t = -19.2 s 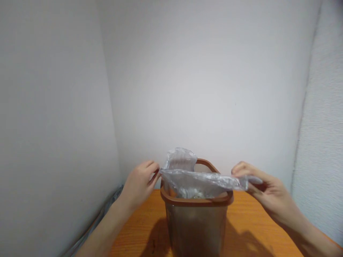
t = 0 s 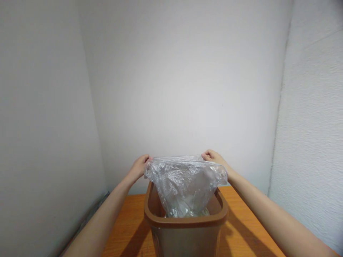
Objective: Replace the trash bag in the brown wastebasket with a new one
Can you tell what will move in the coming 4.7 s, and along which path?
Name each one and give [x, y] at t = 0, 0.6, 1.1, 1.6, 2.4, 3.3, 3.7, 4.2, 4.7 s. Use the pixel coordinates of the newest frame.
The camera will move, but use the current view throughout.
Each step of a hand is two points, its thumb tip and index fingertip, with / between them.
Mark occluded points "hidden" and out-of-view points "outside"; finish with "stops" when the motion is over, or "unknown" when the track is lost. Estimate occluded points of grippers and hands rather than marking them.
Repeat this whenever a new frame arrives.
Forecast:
left hand: [156, 162]/[151, 166] [148, 166]/[146, 176] [129, 181]/[130, 180] [147, 179]/[158, 164] [146, 145]/[144, 153] [188, 166]/[184, 163] [191, 171]/[182, 162] [187, 164]/[184, 171] [177, 146]/[176, 158]
right hand: [202, 155]/[204, 160] [218, 173]/[221, 187] [242, 175]/[239, 181] [219, 180]/[205, 177] [223, 143]/[221, 148] [182, 159]/[185, 165] [181, 157]/[180, 167] [192, 149]/[189, 153] [193, 145]/[184, 158]

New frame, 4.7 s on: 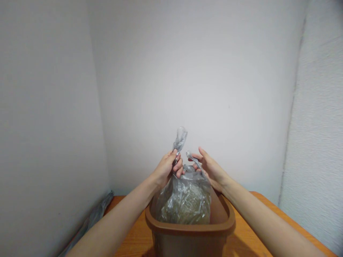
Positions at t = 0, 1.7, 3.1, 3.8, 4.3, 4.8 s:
brown translucent wastebasket: [190, 230] [190, 230] [187, 232] [187, 227] [189, 232] [186, 219]
clear plastic bag filled with trash: [186, 199] [185, 206] [263, 144] [268, 213] [278, 217] [278, 217]
left hand: [181, 148]/[179, 161] [177, 158]/[173, 166] [166, 177]/[166, 179] [167, 178]/[166, 179] [162, 181]/[162, 185] [156, 185]/[157, 189]
right hand: [198, 148]/[188, 161] [190, 186]/[184, 187] [306, 84]/[285, 93] [264, 186]/[260, 183] [256, 186]/[258, 173] [228, 226]/[220, 224]

